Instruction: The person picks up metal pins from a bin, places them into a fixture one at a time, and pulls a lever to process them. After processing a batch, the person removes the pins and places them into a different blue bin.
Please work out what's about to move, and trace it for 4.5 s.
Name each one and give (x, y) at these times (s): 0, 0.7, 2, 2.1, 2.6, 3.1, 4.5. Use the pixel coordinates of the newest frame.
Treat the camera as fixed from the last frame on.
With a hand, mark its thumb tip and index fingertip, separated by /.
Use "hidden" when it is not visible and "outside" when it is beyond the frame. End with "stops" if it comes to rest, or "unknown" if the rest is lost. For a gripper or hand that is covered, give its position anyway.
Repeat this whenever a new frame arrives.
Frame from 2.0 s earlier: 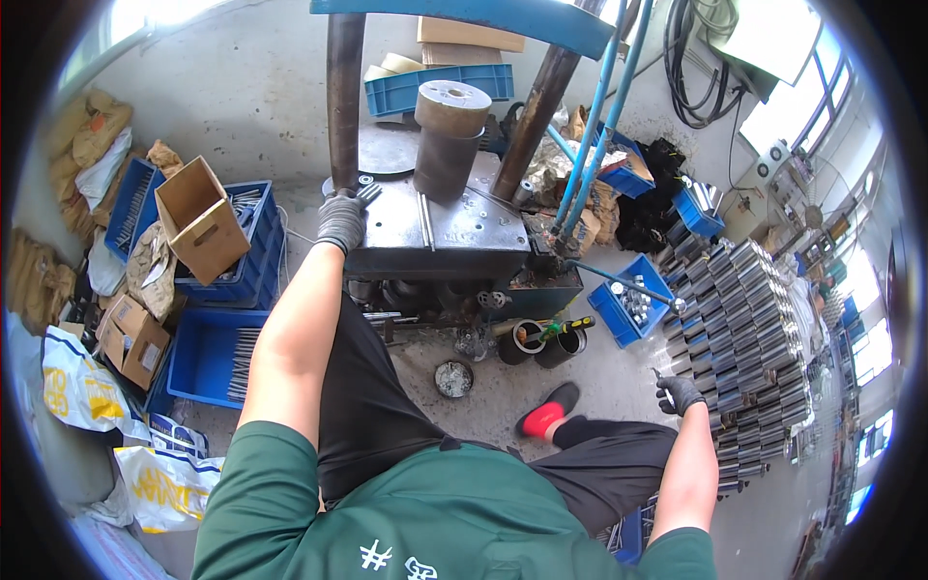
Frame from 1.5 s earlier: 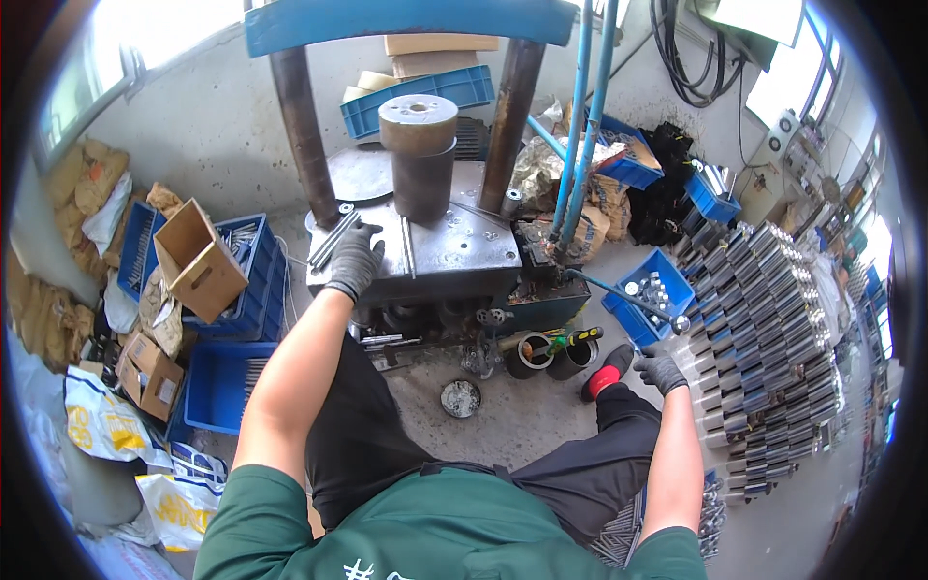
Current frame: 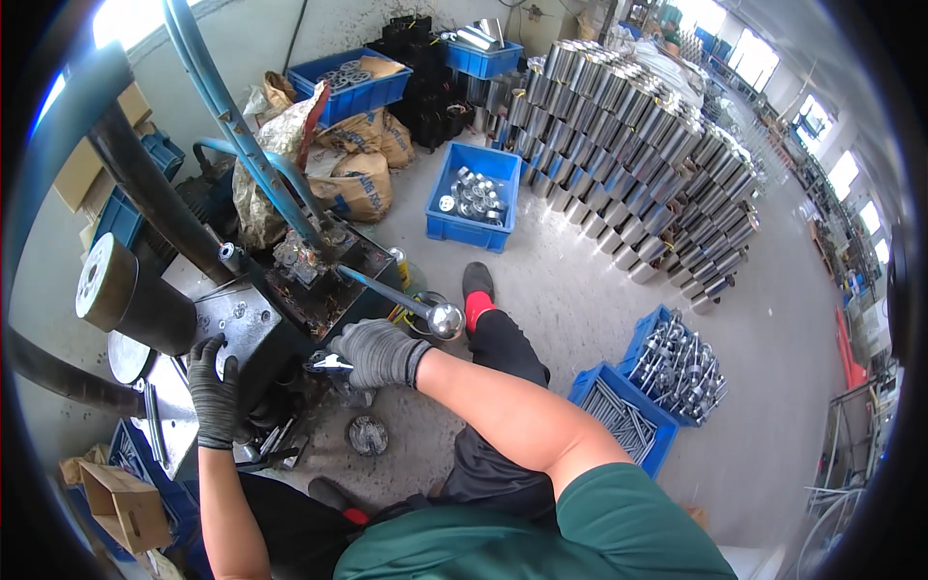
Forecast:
small metal pliers: (328, 362) (449, 254) (526, 237) (531, 239) (559, 218) (560, 214) (582, 203)
left hand: (227, 364)/(218, 338) (216, 378)/(210, 355) (231, 383)/(230, 361) (232, 383)/(231, 361) (235, 386)/(235, 365) stops
right hand: (359, 373)/(352, 354) (445, 275)/(449, 251) (525, 222)/(535, 220) (533, 224)/(540, 228) (533, 222)/(557, 215) (534, 220)/(562, 206) (556, 211)/(583, 195)

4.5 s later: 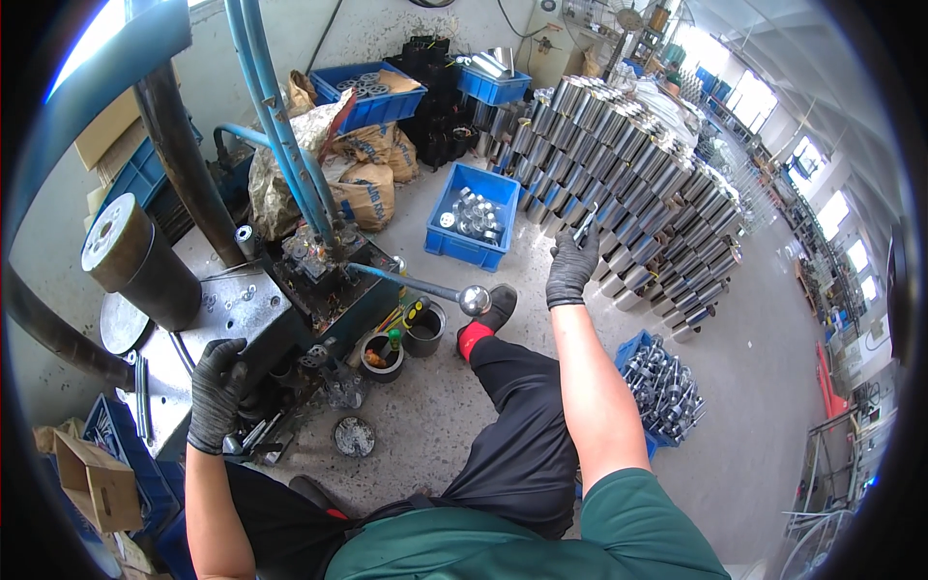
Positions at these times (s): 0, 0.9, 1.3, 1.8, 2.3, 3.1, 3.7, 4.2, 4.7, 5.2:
small metal pliers: (583, 228) (596, 232) (583, 229) (580, 231) (557, 248) (420, 322) (269, 357) (248, 322) (248, 330) (223, 318)
left hand: (243, 368)/(244, 345) (243, 368)/(244, 346) (248, 369)/(249, 348) (252, 370)/(252, 351) (249, 370)/(251, 349) (176, 376)/(170, 365) (191, 358)/(181, 349) (192, 362)/(182, 347) (175, 360)/(165, 344) (175, 359)/(170, 335)
right hand: (559, 234)/(584, 221) (569, 232)/(604, 219) (559, 236)/(592, 223) (556, 236)/(588, 221) (536, 253)/(559, 237) (436, 331)/(421, 313) (280, 356)/(270, 341) (255, 326)/(251, 315) (265, 337)/(261, 331) (235, 330)/(237, 317)

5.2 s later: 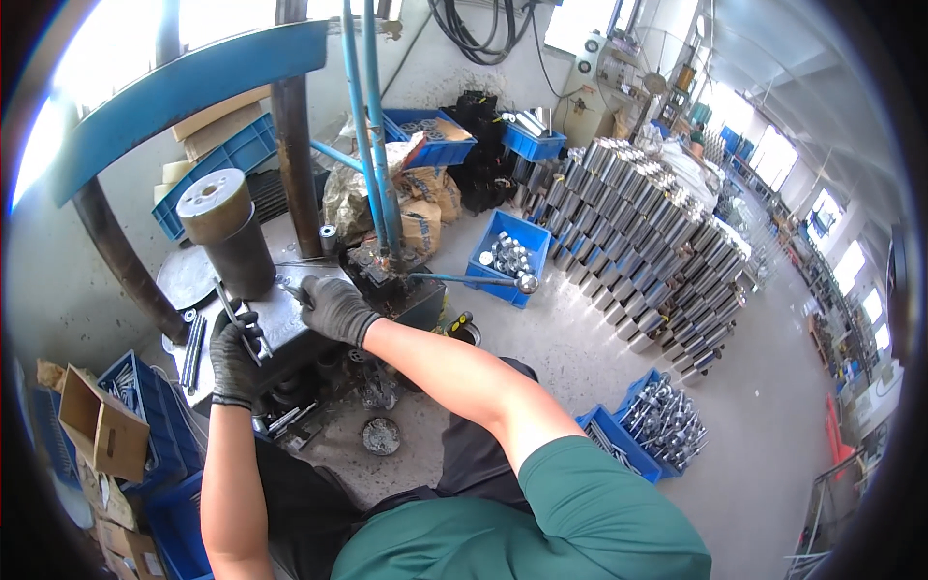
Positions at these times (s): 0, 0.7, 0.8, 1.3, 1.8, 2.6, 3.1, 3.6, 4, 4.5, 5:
small metal pliers: (299, 294) (321, 278) (321, 279) (301, 292) (309, 297) (326, 281) (329, 280) (330, 281) (328, 282) (361, 332) (341, 319)
long steel pin: (236, 319) (288, 298) (286, 296) (275, 306) (258, 299) (250, 305) (254, 305) (260, 307) (268, 311) (264, 313) (274, 319)
left hand: (245, 319)/(243, 299) (311, 314)/(306, 301) (313, 319)/(307, 302) (288, 313)/(287, 308) (273, 301)/(272, 294) (263, 297)/(262, 292) (267, 299)/(268, 294) (273, 303)/(274, 297) (282, 306)/(283, 300) (280, 306)/(279, 311) (291, 307)/(297, 315)
right hand: (308, 306)/(311, 296) (310, 296)/(314, 290) (310, 296)/(314, 290) (303, 308)/(306, 299) (319, 304)/(309, 283) (332, 289)/(327, 276) (334, 289)/(332, 277) (334, 291)/(333, 279) (325, 294)/(332, 272) (344, 310)/(340, 324) (355, 337)/(336, 292)

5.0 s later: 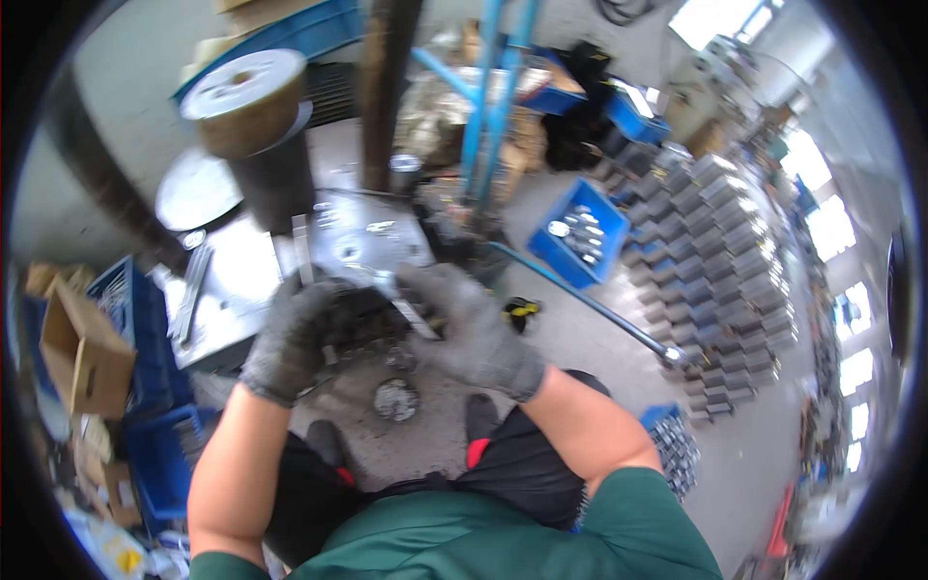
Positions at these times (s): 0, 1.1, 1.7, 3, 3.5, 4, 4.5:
small metal pliers: (406, 307) (397, 297) (449, 259) (416, 301) (435, 294) (424, 301) (406, 313)
long steel pin: (309, 284) (329, 290) (351, 279) (359, 289) stops
left hand: (338, 281)/(344, 288) (348, 272)/(353, 283) (352, 290)/(361, 273) (352, 303)/(357, 289) (348, 302)/(368, 280) (342, 297)/(365, 272) (342, 296)/(369, 272)
right hand: (420, 336)/(408, 268) (432, 314)/(402, 277) (455, 288)/(443, 243) (444, 332)/(413, 284) (447, 327)/(424, 289) (437, 330)/(413, 294) (430, 341)/(401, 305)

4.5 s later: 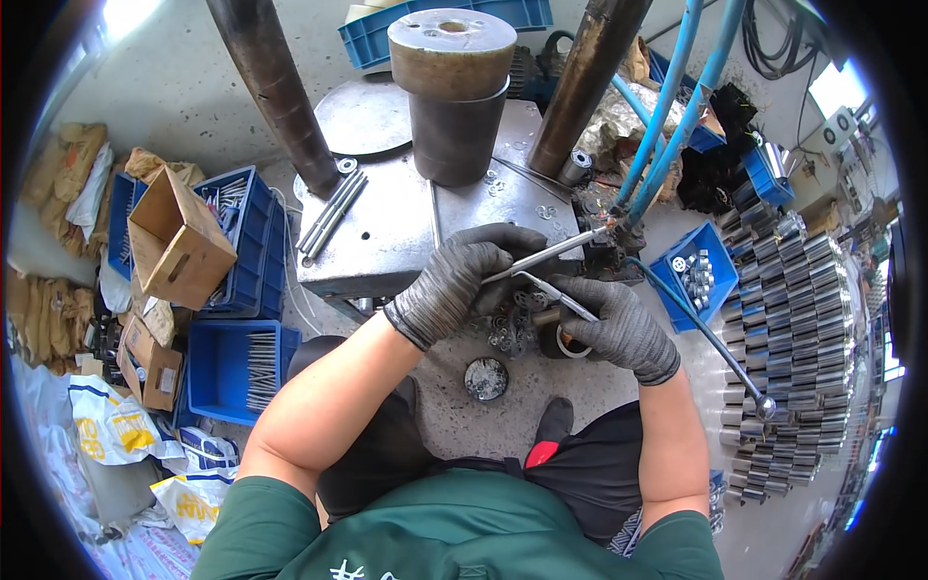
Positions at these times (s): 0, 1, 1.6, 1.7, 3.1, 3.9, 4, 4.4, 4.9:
small metal pliers: (557, 296) (542, 284) (548, 267) (546, 266) (529, 263) (521, 255) (522, 254) (541, 242) (539, 264)
long steel pin: (529, 261) (442, 173) (432, 215) (425, 198) (448, 212) (454, 215) (456, 213) (459, 216) (466, 223)
left hand: (511, 260)/(536, 246) (431, 195)/(463, 157) (427, 186)/(458, 179) (420, 187)/(452, 179) (455, 215)/(474, 198) (463, 221)/(477, 206) (464, 222)/(478, 207) (468, 226)/(482, 212) (479, 239)/(485, 224)
right hand: (573, 329)/(553, 287) (559, 298)/(556, 275) (561, 277)/(564, 247) (557, 277)/(560, 249) (541, 271)/(541, 250) (536, 266)/(537, 252) (536, 265)/(538, 250) (547, 257)/(549, 224) (532, 277)/(538, 235)

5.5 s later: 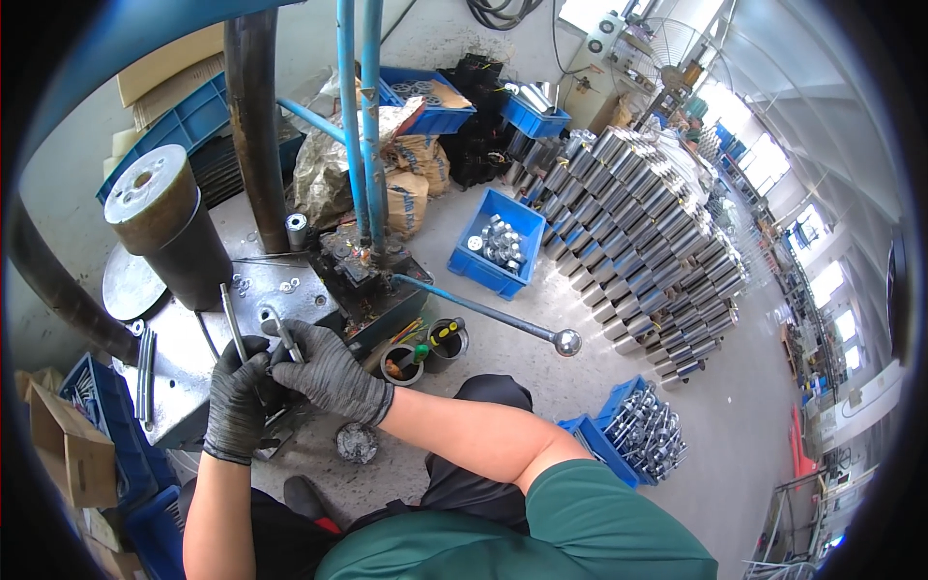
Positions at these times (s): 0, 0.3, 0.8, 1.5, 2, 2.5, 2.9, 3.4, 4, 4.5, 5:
small metal pliers: (284, 335) (297, 326) (299, 332) (293, 351) (302, 348) (341, 301) (348, 327) (331, 359) (314, 360) (311, 339) (311, 336)
long steel pin: (241, 345) (248, 353) (248, 347) (231, 343) (239, 342) (262, 344) (270, 352) (287, 367) (244, 355) (187, 358) (175, 353)
left hand: (264, 356)/(263, 344) (270, 356)/(273, 349) (263, 352)/(270, 358) (249, 336)/(252, 344) (254, 337)/(261, 343) (260, 351)/(261, 326) (268, 361)/(269, 338) (280, 361)/(296, 353) (230, 346)/(257, 338) (182, 358)/(200, 332) (178, 349)/(188, 342)
right hand: (277, 372)/(266, 332) (283, 364)/(272, 328) (283, 364)/(278, 321) (328, 361)/(293, 333) (331, 350)/(298, 331) (349, 324)/(334, 290) (358, 346)/(337, 315) (348, 384)/(328, 351) (332, 400)/(305, 373) (323, 373)/(313, 365) (323, 371)/(304, 347)

